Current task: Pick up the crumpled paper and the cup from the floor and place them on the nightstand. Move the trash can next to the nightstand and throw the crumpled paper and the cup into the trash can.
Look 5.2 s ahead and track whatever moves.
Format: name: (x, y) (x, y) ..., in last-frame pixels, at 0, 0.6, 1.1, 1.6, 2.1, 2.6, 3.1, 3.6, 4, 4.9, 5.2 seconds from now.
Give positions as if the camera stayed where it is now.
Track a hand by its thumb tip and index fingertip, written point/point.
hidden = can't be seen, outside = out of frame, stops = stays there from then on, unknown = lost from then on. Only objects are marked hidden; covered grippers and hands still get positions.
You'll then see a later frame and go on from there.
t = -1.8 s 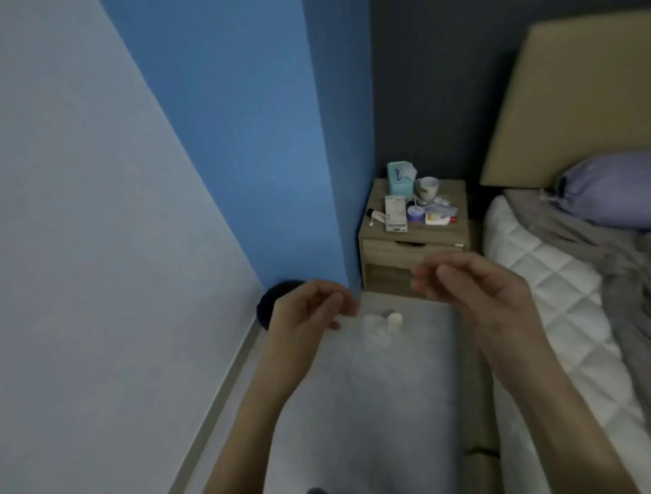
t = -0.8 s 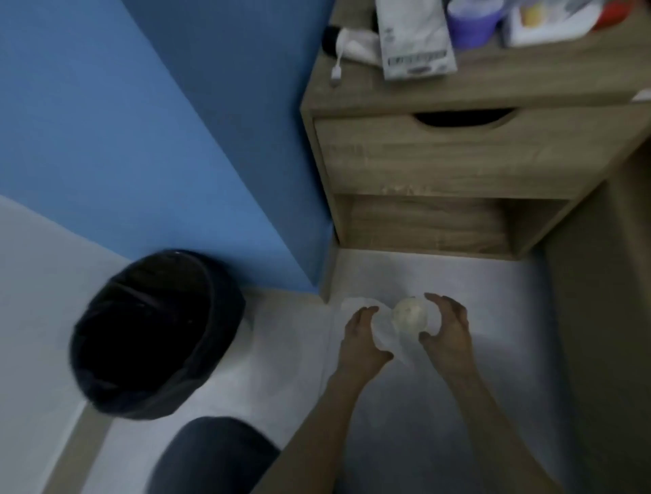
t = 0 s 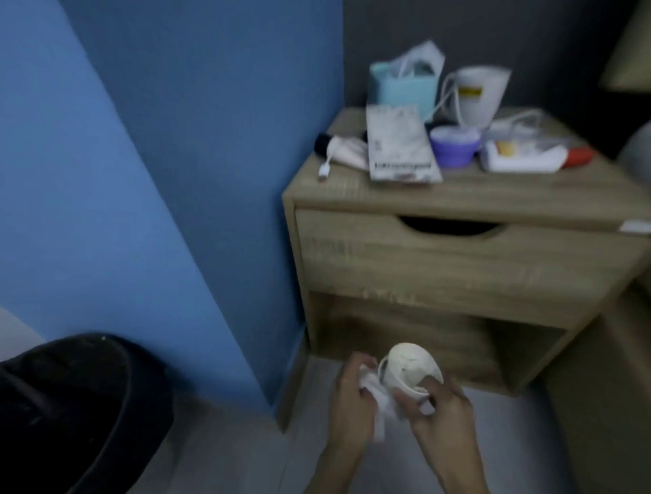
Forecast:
crumpled white paper: (377, 399) (523, 157) (529, 191) (525, 164) stops
white paper cup: (411, 373) (613, 124) (588, 153) (598, 147) stops
trash can with black liner: (76, 418) (76, 418) (76, 418) (76, 418) (76, 418) (76, 418) (76, 418) (76, 418) (76, 418) (76, 418) (53, 437)
left hand: (366, 383)/(379, 368) (500, 135)/(525, 120) (513, 179)/(515, 163) (542, 202)/(542, 182) (537, 214)/(536, 191) (519, 242)/(529, 194) (496, 244)/(510, 199) outside unknown
right hand: (395, 390)/(407, 382) (594, 116)/outside (548, 181)/(620, 145) (547, 229)/(571, 198) (537, 241)/(563, 218) (523, 272)/(562, 214) (520, 278)/(563, 212) outside unknown

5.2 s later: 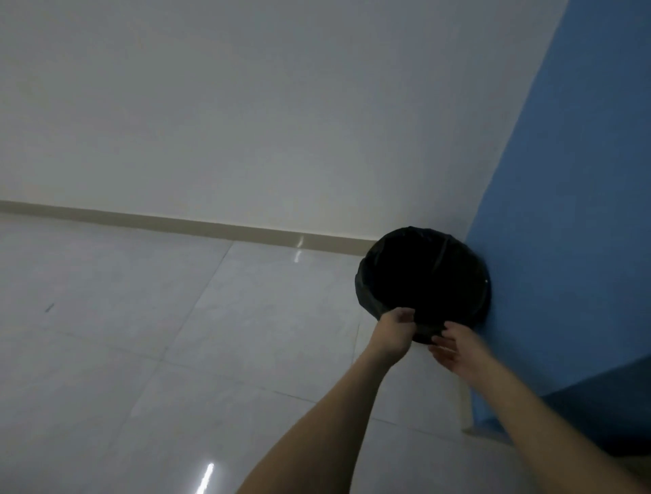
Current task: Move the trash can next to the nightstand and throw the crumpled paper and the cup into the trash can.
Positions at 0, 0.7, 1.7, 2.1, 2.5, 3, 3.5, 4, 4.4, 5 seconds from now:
trash can with black liner: (423, 283) (426, 312) outside outside stops
left hand: (411, 328)/(410, 314) (402, 383)/(411, 357) outside unknown
right hand: (442, 339)/(440, 326) (433, 378)/(425, 365) outside unknown

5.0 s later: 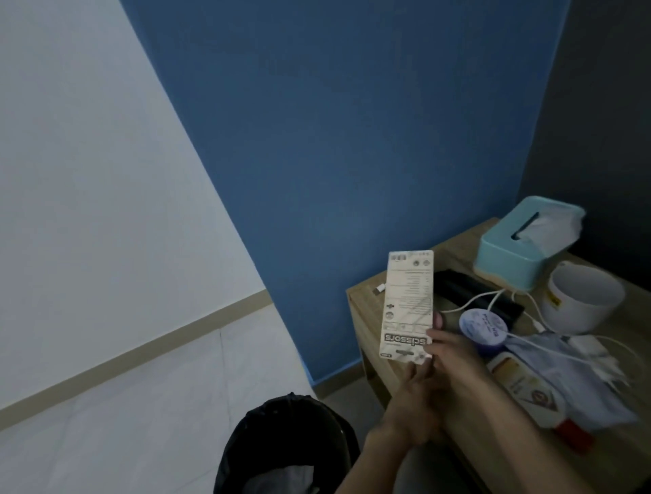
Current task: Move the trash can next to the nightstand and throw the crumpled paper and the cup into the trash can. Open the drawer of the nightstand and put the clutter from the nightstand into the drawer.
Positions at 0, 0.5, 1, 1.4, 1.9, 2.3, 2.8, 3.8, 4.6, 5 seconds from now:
trash can with black liner: (286, 450) (286, 450) (284, 487) (284, 476) (250, 406) (239, 365) stops
scissors package card: (408, 306) (355, 353) (286, 492) (243, 374) stops
wooden nightstand drawer: (384, 372) (384, 372) (384, 372) (384, 372) (384, 372) (384, 372) (384, 372) (397, 404) (346, 463) (352, 439)
white bottle with red cap: (534, 396) (534, 396) (534, 396) (534, 396) (534, 396) (534, 396) (534, 396) (534, 396) (534, 396) (541, 410)
left hand: (437, 403)/(449, 380) (325, 394)/(322, 382) outside outside (220, 455)/(224, 449) (231, 405)/(241, 403) (363, 402)/(370, 393) (425, 412)/(426, 415) (315, 458)/(296, 445) (548, 420)/(533, 367)
right hand: (425, 350)/(423, 337) (367, 409)/(359, 395) outside outside (281, 415)/(280, 426) (277, 375)/(270, 390) (409, 400)/(403, 380) (449, 429)/(441, 404) (457, 437)/(447, 412) (579, 426)/(577, 400)

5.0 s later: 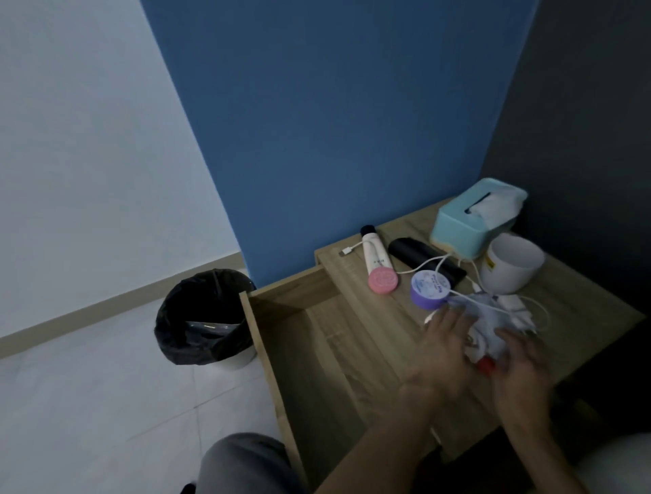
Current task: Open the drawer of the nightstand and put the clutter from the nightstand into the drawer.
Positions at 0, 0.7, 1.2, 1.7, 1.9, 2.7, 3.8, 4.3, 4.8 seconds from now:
white bottle with red cap: (470, 344) (418, 375) (340, 431) hidden hidden hidden hidden hidden hidden
gray plastic pouch: (492, 324) (458, 358) (361, 390) (361, 416) (363, 416) hidden hidden hidden hidden
round purple jar: (430, 288) (430, 288) (430, 288) (430, 288) (430, 288) (430, 284) (320, 362) (316, 364) (310, 367)
white charger plug: (516, 310) (516, 310) hidden hidden hidden (513, 309) (348, 367) (351, 376) (355, 385)
left hand: (473, 348)/(468, 311) (424, 395)/(429, 360) (332, 443)/(342, 406) (327, 438)/(334, 414) (341, 411)/(342, 387) (434, 308)/(435, 277) (331, 367)/(313, 335) unknown
right hand: (496, 355)/(498, 338) (435, 392)/(466, 374) (364, 403)/(371, 386) (362, 427)/(370, 419) (357, 396)/(358, 384) (514, 331)/(517, 312) (344, 377)/(347, 365) unknown

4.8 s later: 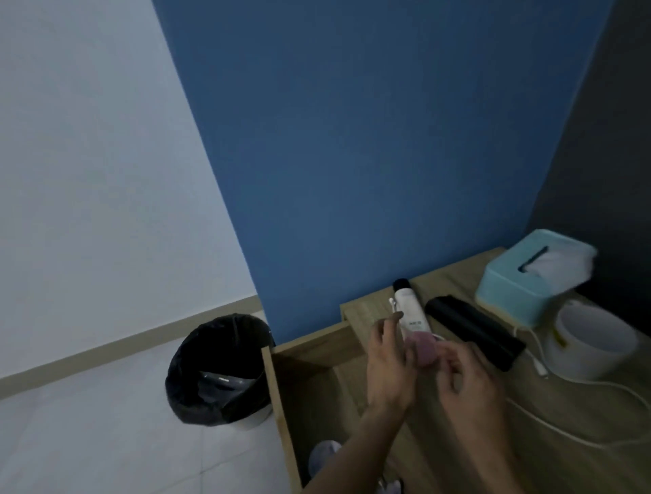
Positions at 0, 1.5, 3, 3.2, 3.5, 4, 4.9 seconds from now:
round pink tin: (422, 348) (313, 388) (327, 410) stops
long black case: (475, 330) (331, 370) (345, 384) stops
pale tube with black cap: (409, 308) (409, 308) (405, 311) (403, 310) (403, 315) (391, 335) (353, 414)
left hand: (414, 338)/(406, 311) (320, 394)/(312, 385) (430, 343)/(429, 328) (425, 345)/(426, 335) (415, 351)/(420, 343) (405, 365)/(389, 349) (308, 412)/(295, 390)
right hand: (440, 362)/(437, 342) (331, 399)/(354, 375) (511, 377)/(514, 348) (516, 390)/(511, 359) (444, 404)/(441, 384) (458, 374)/(464, 348) (350, 433)/(351, 418)

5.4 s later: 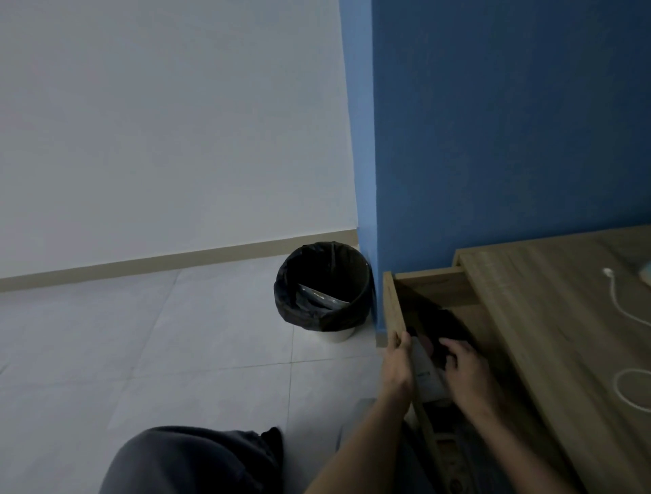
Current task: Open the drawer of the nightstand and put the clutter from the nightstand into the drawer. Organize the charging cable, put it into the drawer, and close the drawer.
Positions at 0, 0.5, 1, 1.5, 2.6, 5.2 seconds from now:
wooden nightstand drawer: (437, 377) (456, 381) (498, 363) (512, 330) hidden hidden
white charging cable: (626, 377) (626, 377) outside outside hidden hidden
left hand: (412, 333)/(411, 331) (434, 334)/(431, 332) (481, 339)/(475, 318) outside unknown
right hand: (446, 358)/(441, 339) (543, 368)/(538, 365) (609, 442)/(631, 433) outside unknown

